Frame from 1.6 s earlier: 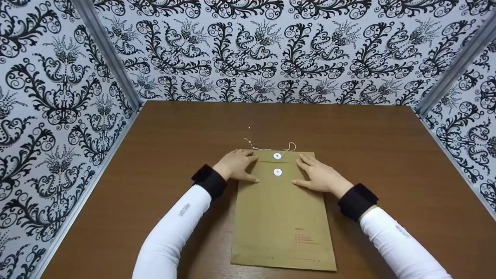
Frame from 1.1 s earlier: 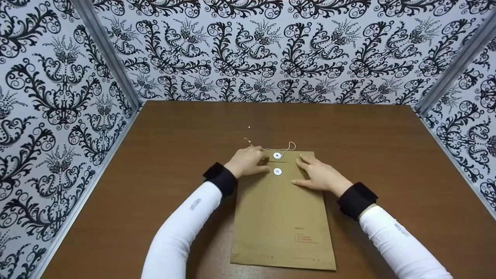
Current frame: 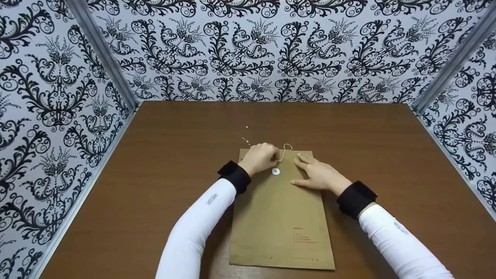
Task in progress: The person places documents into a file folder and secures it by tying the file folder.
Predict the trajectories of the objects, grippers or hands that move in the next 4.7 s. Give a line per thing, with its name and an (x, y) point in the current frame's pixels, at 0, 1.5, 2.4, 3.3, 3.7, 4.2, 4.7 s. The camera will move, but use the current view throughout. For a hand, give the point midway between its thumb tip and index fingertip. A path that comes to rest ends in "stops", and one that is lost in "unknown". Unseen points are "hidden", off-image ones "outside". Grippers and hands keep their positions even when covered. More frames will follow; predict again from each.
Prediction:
white envelope tie string: (284, 151) (273, 178) (277, 188) (284, 188) (286, 189) stops
left hand: (277, 163) (269, 196) (283, 213) (299, 212) (294, 206) (271, 180) (265, 173)

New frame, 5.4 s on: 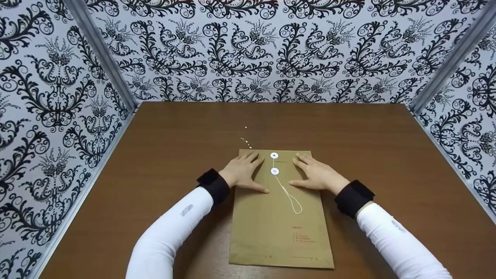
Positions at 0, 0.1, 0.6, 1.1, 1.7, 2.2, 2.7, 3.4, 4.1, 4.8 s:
white envelope tie string: (287, 192) (287, 192) (287, 192) (286, 192) (285, 192) (287, 189) (295, 185) (302, 164) (293, 153) (282, 151)
right hand: (294, 173) (294, 173) (293, 175) (288, 195) (288, 197) (289, 192) (299, 191) (306, 167) (297, 155) (286, 150)

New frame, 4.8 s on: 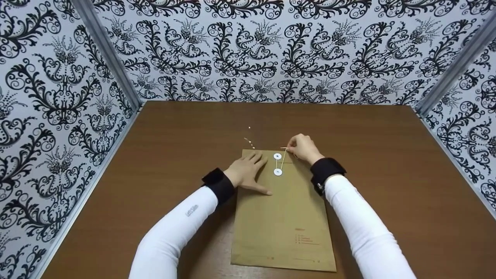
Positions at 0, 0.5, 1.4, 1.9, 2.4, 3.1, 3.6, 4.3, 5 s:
white envelope tie string: (285, 152) (280, 150) (275, 150) (276, 150) (277, 149) (277, 149) (277, 149) (278, 150) (271, 158)
right hand: (289, 151) (282, 150) (277, 150) (283, 148) (293, 159) (292, 175) stops

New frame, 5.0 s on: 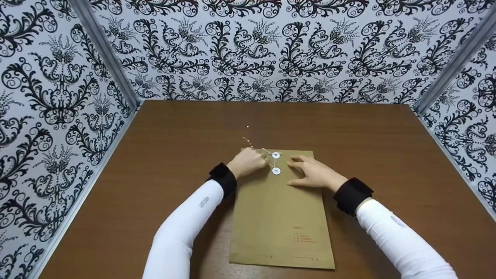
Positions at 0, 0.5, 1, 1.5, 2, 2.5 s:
white envelope tie string: (270, 157) (258, 167) (263, 179) (270, 183) (275, 183) (275, 181)
left hand: (265, 162) (257, 168) (257, 184) (265, 195) (276, 196) (277, 200)

